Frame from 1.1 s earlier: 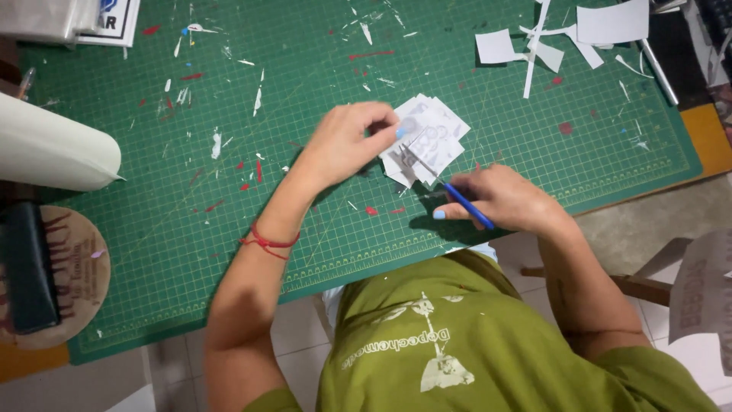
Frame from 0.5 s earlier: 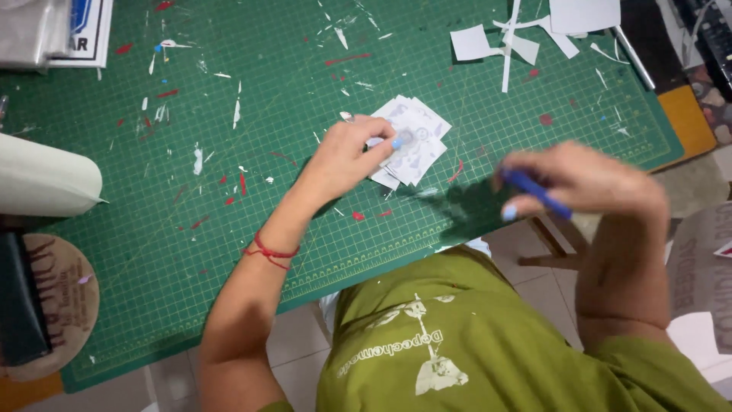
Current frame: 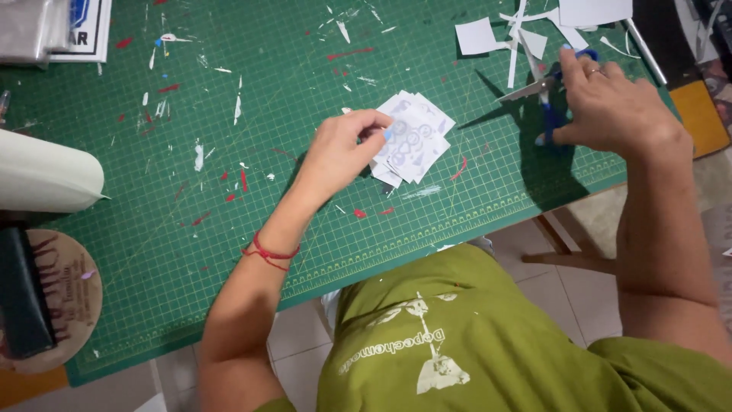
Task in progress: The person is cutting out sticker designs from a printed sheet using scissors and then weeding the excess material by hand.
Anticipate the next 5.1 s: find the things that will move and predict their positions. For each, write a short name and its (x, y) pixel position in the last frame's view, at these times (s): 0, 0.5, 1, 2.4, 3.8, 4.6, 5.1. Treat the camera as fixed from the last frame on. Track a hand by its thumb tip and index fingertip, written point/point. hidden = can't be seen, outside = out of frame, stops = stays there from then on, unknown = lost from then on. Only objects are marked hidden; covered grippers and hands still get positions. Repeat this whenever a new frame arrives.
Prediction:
blue-handled scissors: (544, 86) (514, 91) stops
sticker with circle pattern: (407, 142) (407, 142) (408, 146) (412, 150) (418, 155) (387, 123) (333, 98)
left hand: (379, 134)/(393, 135) (403, 167)/(393, 126) (395, 171)/(393, 146) (403, 160)/(405, 136) (406, 146)/(412, 157) (370, 127)/(378, 121) (319, 101)/(327, 93)
right hand: (546, 136)/(567, 46) (473, 123)/(464, 96) (422, 163)/(425, 136) (427, 161)/(432, 150) (425, 158)/(435, 172) (407, 123)/(412, 122) (417, 141)/(405, 111)

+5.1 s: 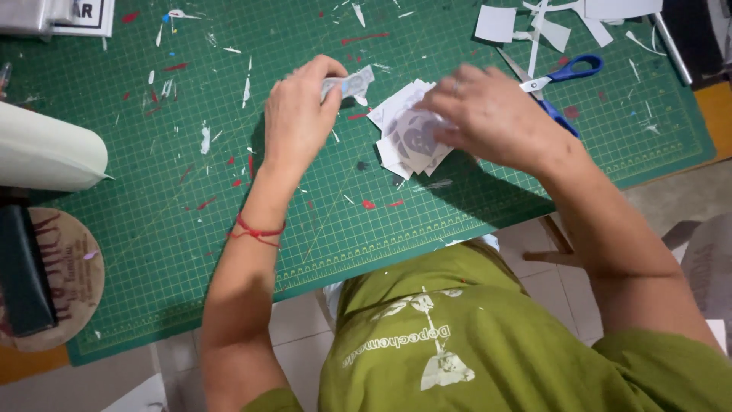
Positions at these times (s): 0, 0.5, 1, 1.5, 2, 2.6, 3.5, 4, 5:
sticker with circle pattern: (348, 85) (346, 94) stops
sticker with heart design: (419, 136) (434, 137) (429, 155) (439, 158) (441, 264) (447, 270) (425, 138) (380, 158) (324, 110)
left hand: (332, 88)/(341, 80) (343, 91)/(343, 74) (415, 165)/(414, 161) (430, 171)/(419, 172) (420, 266)/(412, 268) (428, 272)/(438, 274) (396, 202)/(395, 180) (366, 167)/(370, 153) (397, 170)/(396, 148)
right hand: (431, 132)/(420, 101) (442, 150)/(433, 115) (448, 162)/(443, 144) (445, 173)/(445, 161) (454, 255)/(463, 260) (457, 260)/(458, 260) (434, 139)/(447, 129) (406, 144)/(407, 138) (445, 159)/(445, 126)

